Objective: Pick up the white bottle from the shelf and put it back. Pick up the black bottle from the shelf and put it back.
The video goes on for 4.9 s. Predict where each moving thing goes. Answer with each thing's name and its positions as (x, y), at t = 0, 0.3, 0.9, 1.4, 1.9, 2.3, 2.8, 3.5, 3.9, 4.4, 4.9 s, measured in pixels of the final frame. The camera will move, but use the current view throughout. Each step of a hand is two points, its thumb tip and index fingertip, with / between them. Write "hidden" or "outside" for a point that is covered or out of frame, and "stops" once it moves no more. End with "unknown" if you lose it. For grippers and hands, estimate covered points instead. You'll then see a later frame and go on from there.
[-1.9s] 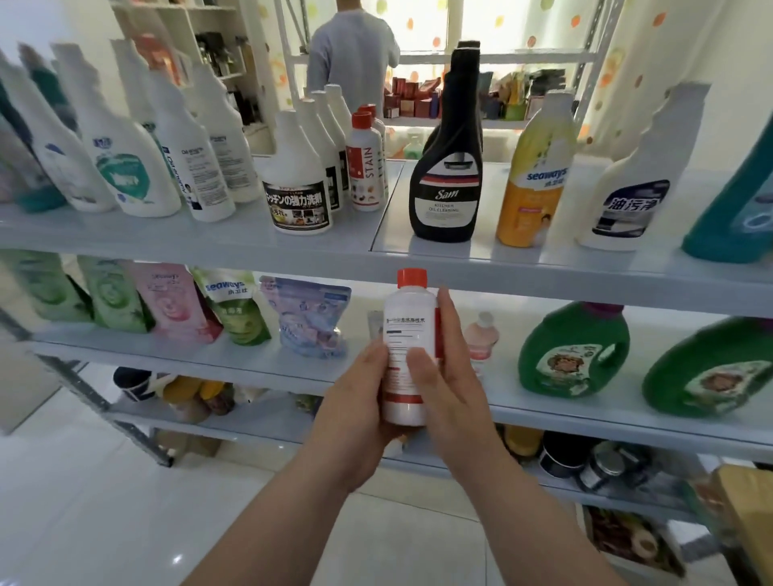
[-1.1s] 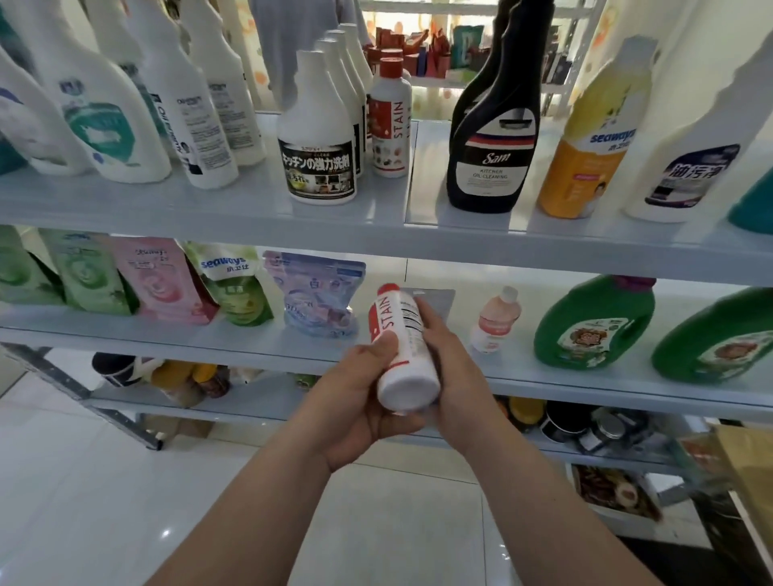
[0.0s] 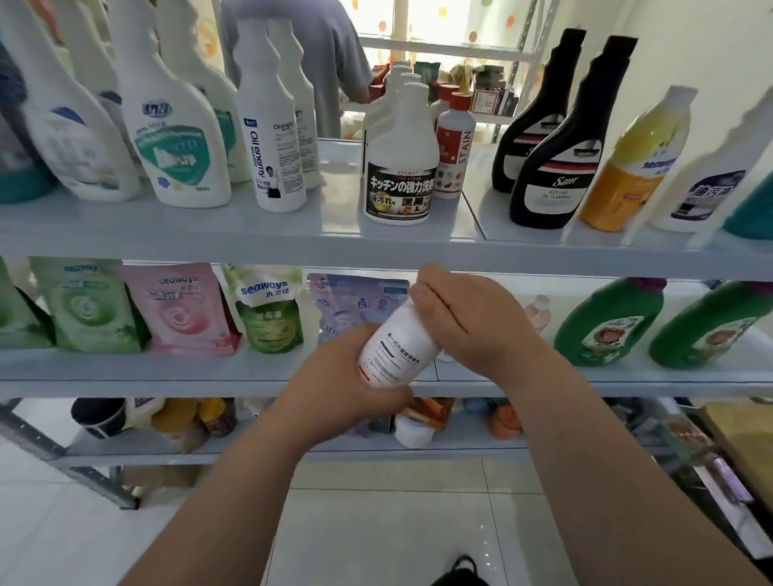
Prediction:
small white bottle with red cap: (402, 343) (424, 316) (453, 198) (465, 168) stops
black Sam cleaner bottle: (565, 157) (565, 157) (565, 157) (565, 157) (565, 157) (565, 157) (565, 157) (590, 163) (642, 265) (559, 396) (574, 421)
left hand: (411, 395)/(401, 348) (435, 362)/(417, 314) (416, 210)/(422, 188) (360, 221)/(349, 221) (360, 221)/(349, 222) (367, 265)/(338, 233) (567, 245)/(557, 192) (580, 200)/(577, 169) (613, 275)/(612, 260) (521, 384)/(543, 404) (549, 496)/(513, 384)
right hand: (416, 285)/(426, 305) (443, 247)/(450, 275) (440, 217)/(470, 153) (445, 180)/(486, 125) (443, 184)/(493, 138) (504, 267)/(505, 242) (584, 281)/(591, 250) (580, 289)/(589, 247) (635, 265)/(619, 247) (561, 358)/(514, 356) (547, 432)/(556, 399)

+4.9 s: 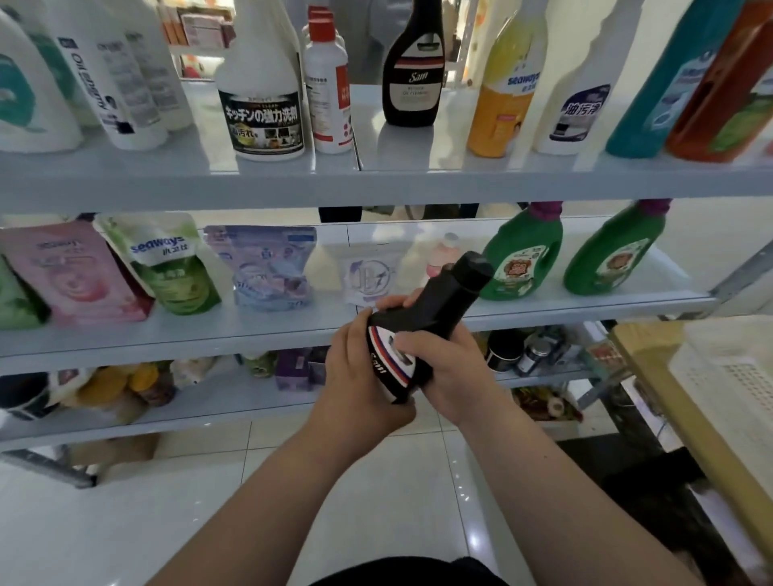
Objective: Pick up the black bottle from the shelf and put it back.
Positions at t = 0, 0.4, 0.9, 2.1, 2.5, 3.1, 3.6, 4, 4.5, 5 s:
black Sam cleaner bottle: (417, 332) (480, 337) (540, 371) (469, 343) (393, 323) (346, 327) (433, 163) (486, 75) (480, 87) (465, 100)
black Sam cleaner bottle: (415, 58) (415, 58) (415, 58) (415, 58) (415, 58) (415, 58) (415, 58) (418, 48) (411, 70) (381, 106)
left hand: (413, 406)/(379, 309) (453, 349)/(458, 340) (561, 388)/(583, 400) (488, 383)/(457, 335) (380, 370)/(366, 322) (352, 373)/(337, 320) (377, 147)/(404, 153) (441, 60)/(402, 5) (426, 89)/(400, 65) (389, 126)/(360, 77)
right hand: (390, 345)/(393, 312) (487, 288)/(473, 284) (539, 307)/(500, 333) (474, 304)/(459, 297) (426, 255)/(439, 280) (381, 211)/(400, 255) (427, 165)/(437, 146) (473, 78)/(503, 60) (466, 100)/(499, 65) (449, 110)/(481, 81)

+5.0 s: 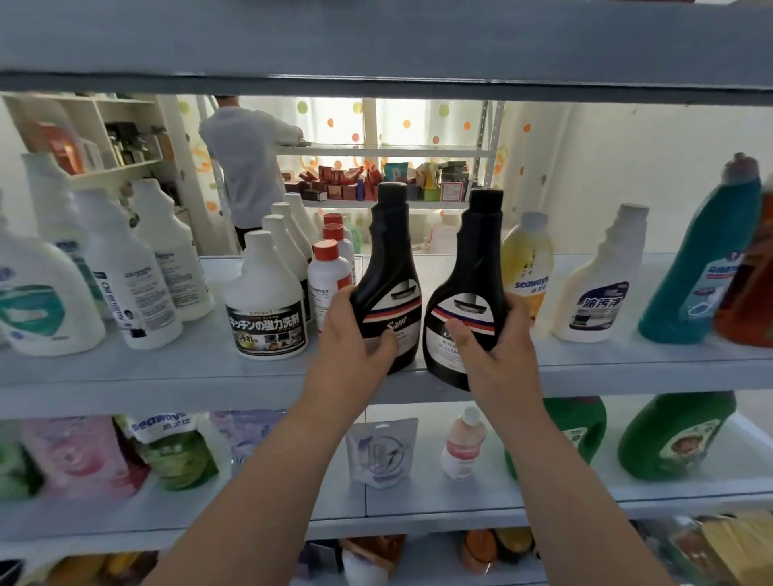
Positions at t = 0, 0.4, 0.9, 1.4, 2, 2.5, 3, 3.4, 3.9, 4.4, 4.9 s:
black Sam cleaner bottle: (467, 308) (438, 289) (414, 256) (406, 258) stops
black Sam cleaner bottle: (386, 296) (364, 303) (361, 303) (362, 301) (393, 469) outside outside outside outside outside outside
left hand: (387, 332)/(360, 286) (356, 344)/(344, 298) (355, 346)/(346, 300) (353, 343)/(344, 301) (368, 520)/(367, 458) outside outside outside outside outside outside
right hand: (449, 321)/(482, 292) (431, 312)/(422, 247) (415, 280)/(399, 235) (413, 345)/(419, 342) (406, 488)/(398, 452) outside/(442, 555) outside/(542, 546) (584, 567)/(544, 554) outside outside outside/(418, 557)

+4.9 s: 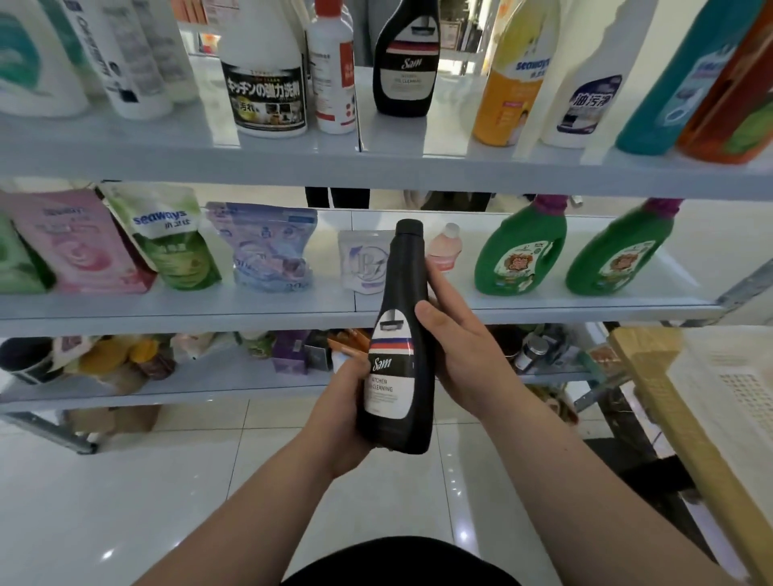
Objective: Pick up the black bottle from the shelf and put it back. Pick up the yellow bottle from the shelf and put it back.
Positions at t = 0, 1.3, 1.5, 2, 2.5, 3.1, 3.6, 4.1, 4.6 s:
black Sam cleaner bottle: (400, 353) (340, 267) (373, 184) (441, 61) (418, 59) stops
yellow Seaways bottle: (517, 69) (517, 69) (517, 69) (517, 69) (517, 69) (517, 69) (517, 69) (510, 70) (580, 123)
left hand: (379, 364)/(403, 362) (332, 280)/(321, 256) (339, 201)/(359, 188) (397, 130)/(395, 102) (373, 194)/(362, 149) (368, 214)/(358, 150) (483, 194)/(480, 139) (521, 119)/(491, 84) (620, 167)/(572, 128)
right hand: (410, 299)/(415, 253) (352, 188)/(360, 197) (369, 205)/(382, 169) (397, 62)/(462, 38) (381, 66)/(438, 44) (430, 171)/(436, 146) (537, 186)/(545, 166) (531, 202)/(545, 165) (615, 142)/(573, 135)

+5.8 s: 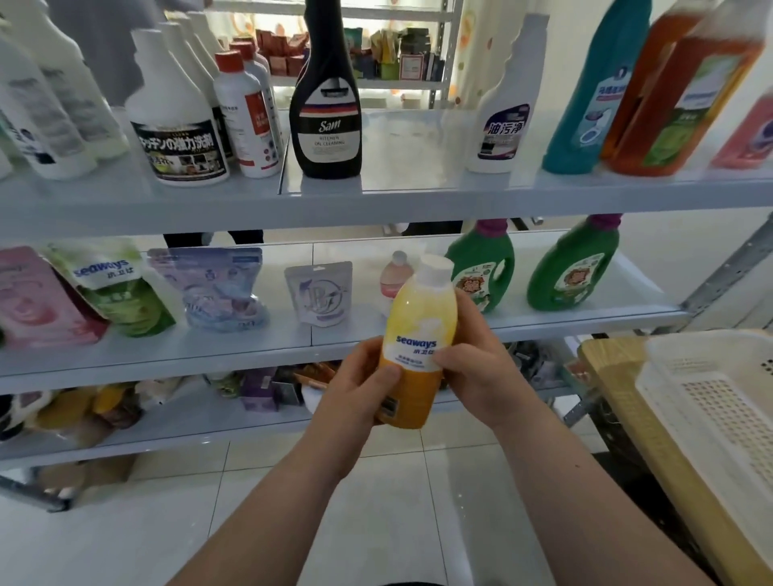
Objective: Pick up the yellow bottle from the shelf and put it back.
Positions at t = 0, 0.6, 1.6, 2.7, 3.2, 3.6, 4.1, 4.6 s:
yellow Seaways bottle: (417, 344) (466, 311) (450, 327) (328, 382) (335, 277) (389, 153) (420, 99) (407, 107)
left hand: (401, 358)/(402, 335) (415, 304)/(446, 303) (417, 314)/(470, 333) (340, 442)/(335, 360) (351, 291)/(330, 250) (362, 156)/(383, 150) (379, 215)/(362, 199) (379, 242)/(359, 202)
right hand: (424, 357)/(418, 292) (466, 278)/(468, 241) (450, 277)/(441, 260) (356, 308)/(373, 329) (364, 224)/(362, 224) (362, 202)/(403, 116) (395, 145)/(444, 67) (385, 149)/(418, 104)

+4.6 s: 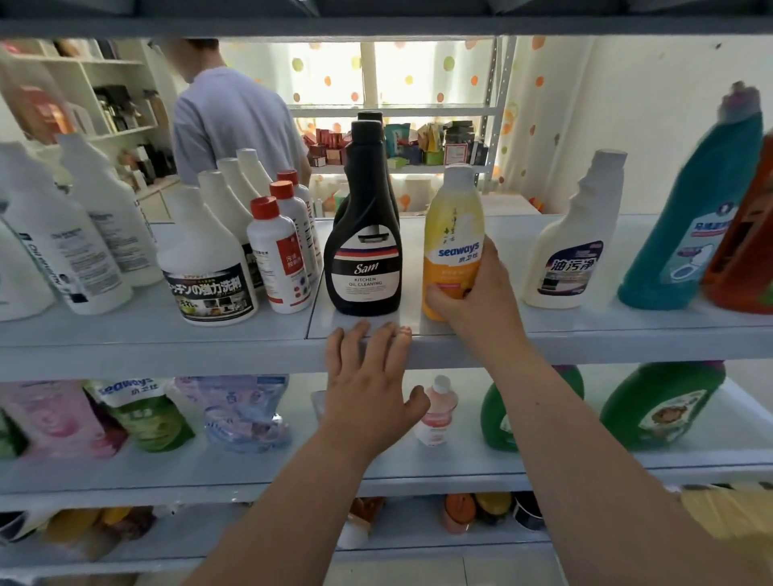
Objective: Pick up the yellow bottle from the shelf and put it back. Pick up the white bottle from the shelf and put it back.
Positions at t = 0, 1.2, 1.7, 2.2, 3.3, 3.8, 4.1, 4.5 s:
white bottle with purple label: (575, 242) (575, 242) (564, 243) (661, 318) outside outside outside outside
left hand: (417, 394)/(395, 340) (579, 294)/(529, 235) (553, 263)/(532, 256) (648, 327)/(600, 324) outside/(521, 567) outside outside outside
right hand: (427, 288)/(465, 237) (603, 322)/(599, 331) (606, 330)/(599, 327) (689, 349)/(646, 313) outside (610, 570)/(594, 539) (700, 585)/outside outside

